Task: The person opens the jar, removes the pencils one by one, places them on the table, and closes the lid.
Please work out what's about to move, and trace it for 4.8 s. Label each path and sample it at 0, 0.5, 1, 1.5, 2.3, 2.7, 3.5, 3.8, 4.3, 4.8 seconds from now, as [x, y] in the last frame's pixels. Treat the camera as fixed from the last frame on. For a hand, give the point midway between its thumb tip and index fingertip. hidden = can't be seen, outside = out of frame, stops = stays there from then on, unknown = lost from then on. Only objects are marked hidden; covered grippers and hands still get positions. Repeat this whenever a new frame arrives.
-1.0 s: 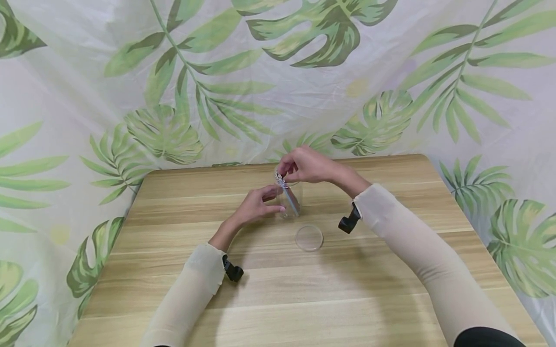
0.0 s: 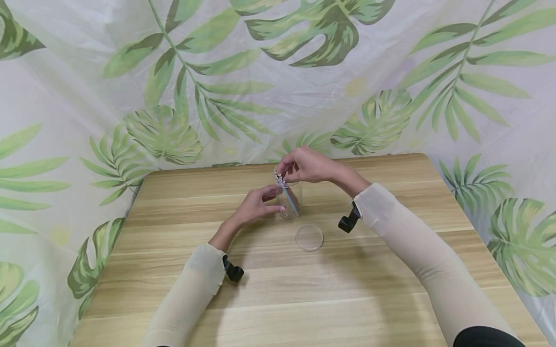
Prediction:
gold pencil: hidden [290, 190] [291, 186] [292, 178] [294, 159] [299, 147] [340, 148] [349, 163] [349, 195] [343, 218]
right hand: [272, 179] [274, 177] [273, 169] [274, 159] [283, 138] [293, 122] [331, 117] [337, 132] [333, 165] [330, 187]

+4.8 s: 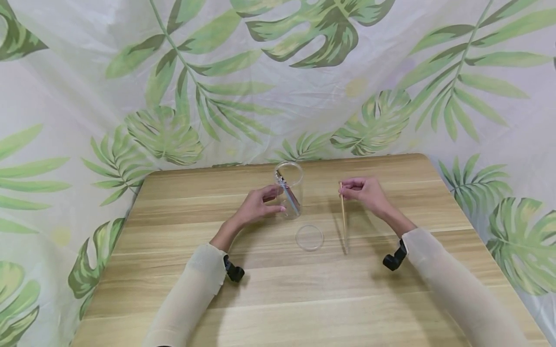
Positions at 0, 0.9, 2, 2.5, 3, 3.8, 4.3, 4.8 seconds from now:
gold pencil: [343, 218] [335, 229] stops
right hand: [330, 187] [318, 201] [316, 203] [315, 203] [317, 193] [306, 170] [294, 169] [283, 169]

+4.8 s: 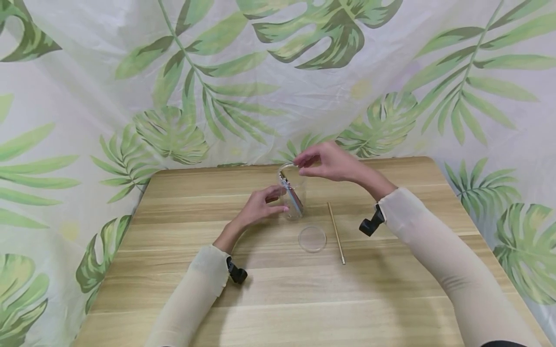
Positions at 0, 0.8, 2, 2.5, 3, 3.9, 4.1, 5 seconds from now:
dark blue pencil: hidden hidden [294, 194] [293, 192] [294, 186] [296, 173] [298, 169] [313, 144]
right hand: [287, 170] [279, 180] [277, 179] [276, 173] [279, 167] [284, 154] [287, 149] [313, 120]

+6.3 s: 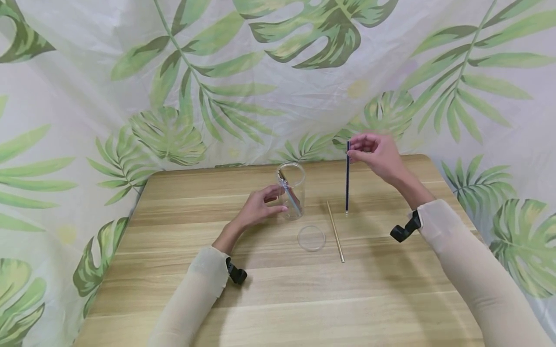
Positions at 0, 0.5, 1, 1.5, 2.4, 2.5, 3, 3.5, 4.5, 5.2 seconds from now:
dark blue pencil: [347, 179] [351, 204] [348, 223] [347, 227] [345, 230] [345, 230] [345, 231] [341, 231] stops
right hand: [336, 150] [337, 177] [333, 195] [330, 199] [326, 203] [326, 204] [326, 204] [328, 202] [317, 171] [294, 167]

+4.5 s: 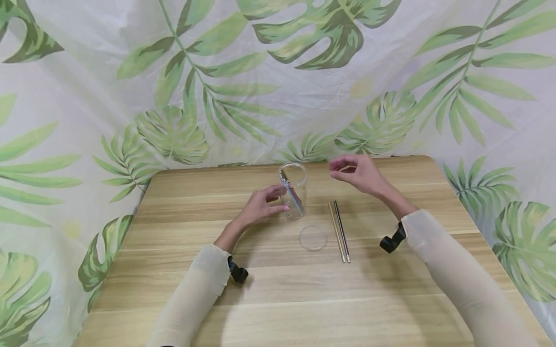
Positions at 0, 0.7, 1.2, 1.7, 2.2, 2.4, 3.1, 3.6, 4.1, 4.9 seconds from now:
right hand: [319, 171] [296, 167] [282, 173] [278, 180] [276, 183] [276, 183] [276, 183] [277, 181] [277, 178] [279, 168]

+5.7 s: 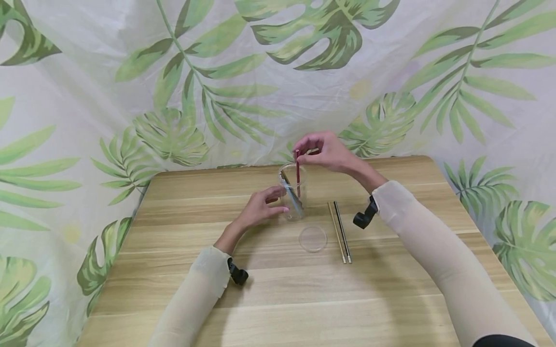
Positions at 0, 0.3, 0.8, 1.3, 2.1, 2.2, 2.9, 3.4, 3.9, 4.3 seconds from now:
red pencil: [298, 174] [301, 171] [304, 163] [313, 148] [335, 152] [338, 156] [354, 188] [358, 210] [356, 224] [355, 228]
right hand: [286, 157] [288, 151] [294, 141] [309, 123] [331, 123] [333, 127] [339, 160] [342, 182] [341, 196] [338, 200]

